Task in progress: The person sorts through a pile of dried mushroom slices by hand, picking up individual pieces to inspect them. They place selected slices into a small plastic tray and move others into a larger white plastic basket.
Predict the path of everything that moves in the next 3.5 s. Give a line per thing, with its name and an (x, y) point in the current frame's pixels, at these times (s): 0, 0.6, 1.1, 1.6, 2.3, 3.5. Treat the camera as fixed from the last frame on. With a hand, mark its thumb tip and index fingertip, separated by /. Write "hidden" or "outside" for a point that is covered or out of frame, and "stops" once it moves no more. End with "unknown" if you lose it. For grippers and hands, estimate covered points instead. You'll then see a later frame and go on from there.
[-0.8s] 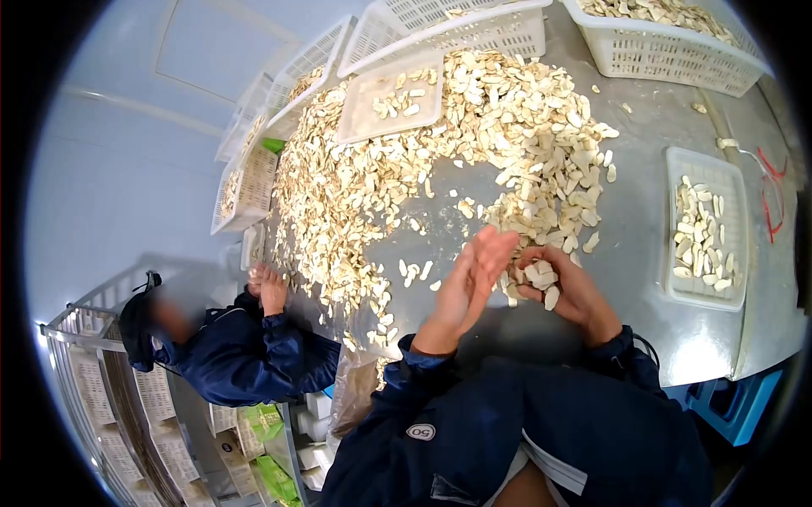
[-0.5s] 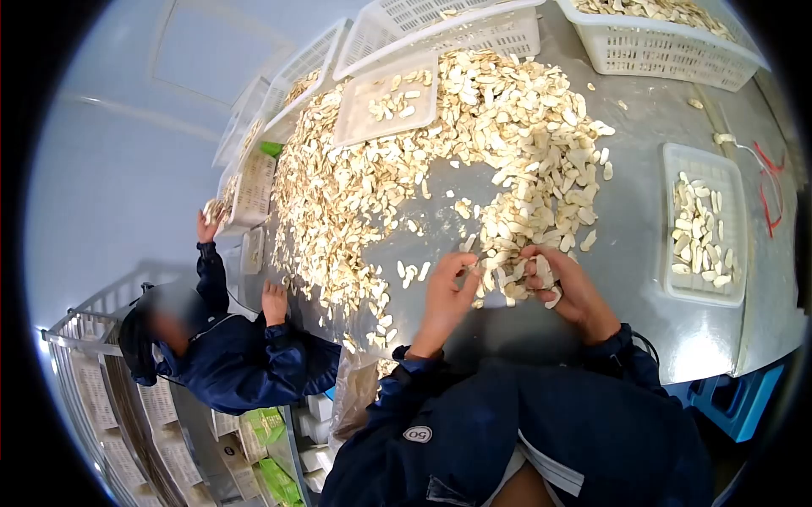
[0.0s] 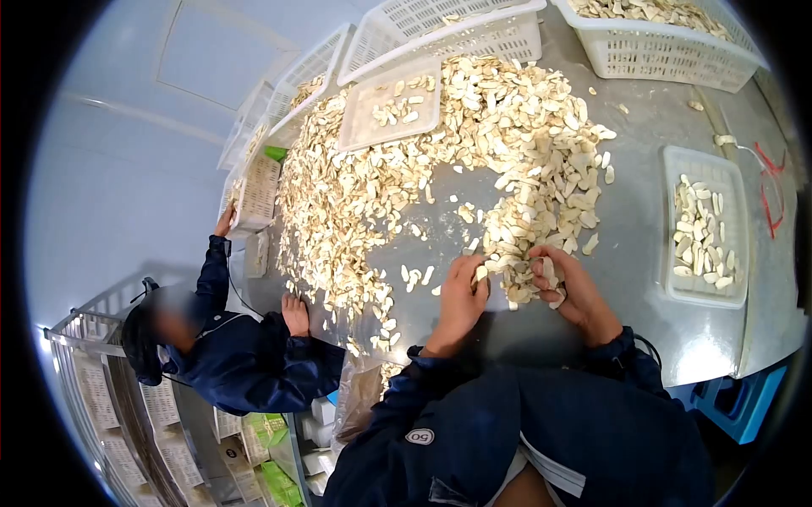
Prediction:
small dried mushroom slice: (481, 273) (396, 173) hidden hidden hidden hidden
left hand: (484, 281)/(479, 256) (394, 186)/(390, 166) (490, 284)/(484, 266) (465, 262)/(459, 249) (499, 238)/(489, 224) (485, 253)/(484, 247)

